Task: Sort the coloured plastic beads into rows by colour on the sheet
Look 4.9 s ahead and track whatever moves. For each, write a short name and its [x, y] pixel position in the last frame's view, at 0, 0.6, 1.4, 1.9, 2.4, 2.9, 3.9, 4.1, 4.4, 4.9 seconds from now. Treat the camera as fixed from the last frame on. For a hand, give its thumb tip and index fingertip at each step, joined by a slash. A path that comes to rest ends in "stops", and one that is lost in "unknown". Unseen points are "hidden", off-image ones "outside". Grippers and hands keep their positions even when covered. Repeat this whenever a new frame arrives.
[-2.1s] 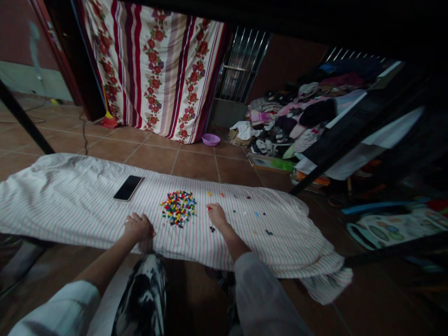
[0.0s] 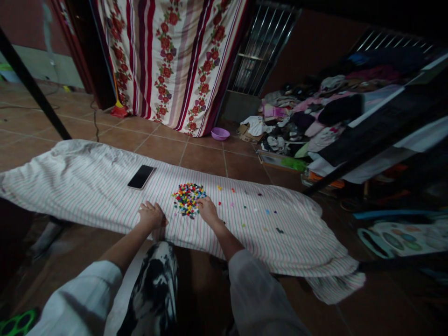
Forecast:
red bead: hidden hidden hidden hidden [197, 199] [221, 201] stops
right hand: [200, 205]/[196, 203] [197, 206]/[193, 206] [195, 206]/[191, 206] [195, 205]/[192, 205] [197, 203]/[195, 201] [221, 204]/[218, 202] [224, 207]/[219, 202] [223, 207]/[220, 202] [207, 206]/[204, 206] [193, 204]/[191, 206]

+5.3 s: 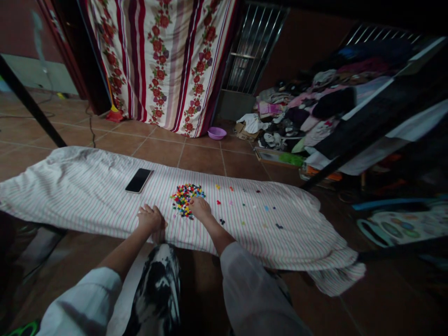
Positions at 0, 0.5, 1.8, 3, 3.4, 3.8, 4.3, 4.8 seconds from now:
dark brown bead: hidden [193, 205] [249, 206] [259, 192] stops
left hand: [165, 223]/[153, 207] [164, 223]/[153, 208] [161, 214]/[157, 213] stops
right hand: [191, 205]/[190, 205] [194, 207]/[192, 206] [252, 211]/[247, 207] [262, 195]/[259, 194] unknown

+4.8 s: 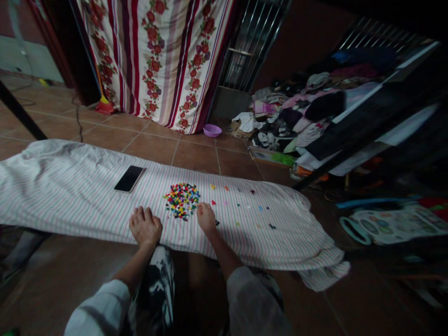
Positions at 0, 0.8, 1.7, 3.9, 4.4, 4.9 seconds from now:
grey bead: hidden [198, 207] [199, 207] [243, 191] stops
left hand: [154, 217]/[149, 208] [154, 217]/[150, 209] [155, 217]/[151, 208] [155, 216]/[150, 210] [154, 217]/[149, 210] [169, 208]/[165, 200]
right hand: [200, 210]/[197, 207] [200, 210]/[197, 210] [199, 211]/[196, 208] [245, 196]/[240, 191] [231, 203]/[225, 200] [206, 213]/[200, 210]

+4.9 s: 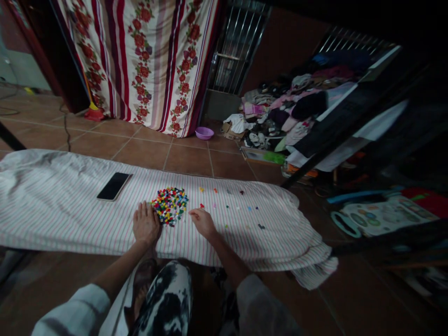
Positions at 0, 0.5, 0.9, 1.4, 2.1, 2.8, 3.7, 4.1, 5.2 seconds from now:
grey bead: hidden hidden [179, 212] [190, 204] [231, 192] stops
right hand: [194, 216]/[188, 214] [183, 215]/[178, 215] [182, 214]/[179, 214] [190, 208]/[187, 206] [233, 195]/[230, 193] [232, 196]/[229, 193] [184, 210]/[181, 210] [177, 213]/[173, 213] [181, 207]/[180, 205]

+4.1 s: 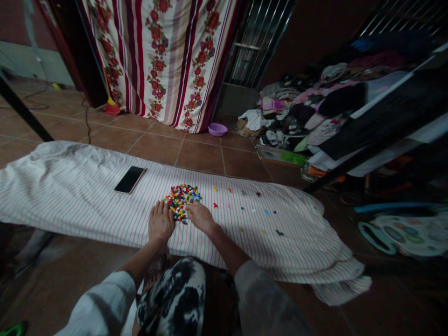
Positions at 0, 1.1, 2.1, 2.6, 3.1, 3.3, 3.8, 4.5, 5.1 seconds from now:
grey bead: hidden [195, 203] [231, 196] [245, 194] stops
right hand: [190, 212]/[185, 211] [195, 206]/[193, 204] unknown

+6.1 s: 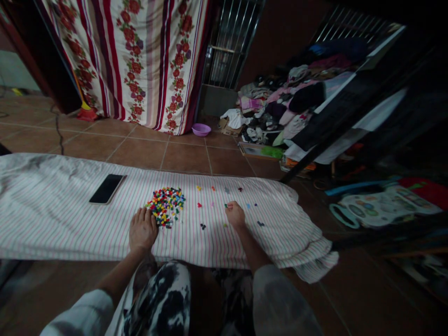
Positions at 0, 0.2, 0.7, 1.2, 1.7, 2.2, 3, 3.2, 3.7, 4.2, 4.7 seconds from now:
green bead: hidden hidden hidden hidden hidden [176, 212] [226, 206] stops
right hand: [228, 209]/[227, 206] [227, 208]/[224, 205] [227, 209]/[223, 204] [211, 206]/[208, 204] [182, 213]/[179, 213] [178, 212]/[179, 211] [227, 209]/[226, 207] [229, 209]/[227, 206] [230, 209]/[227, 205] [223, 207]/[219, 204] [181, 215]/[178, 215]

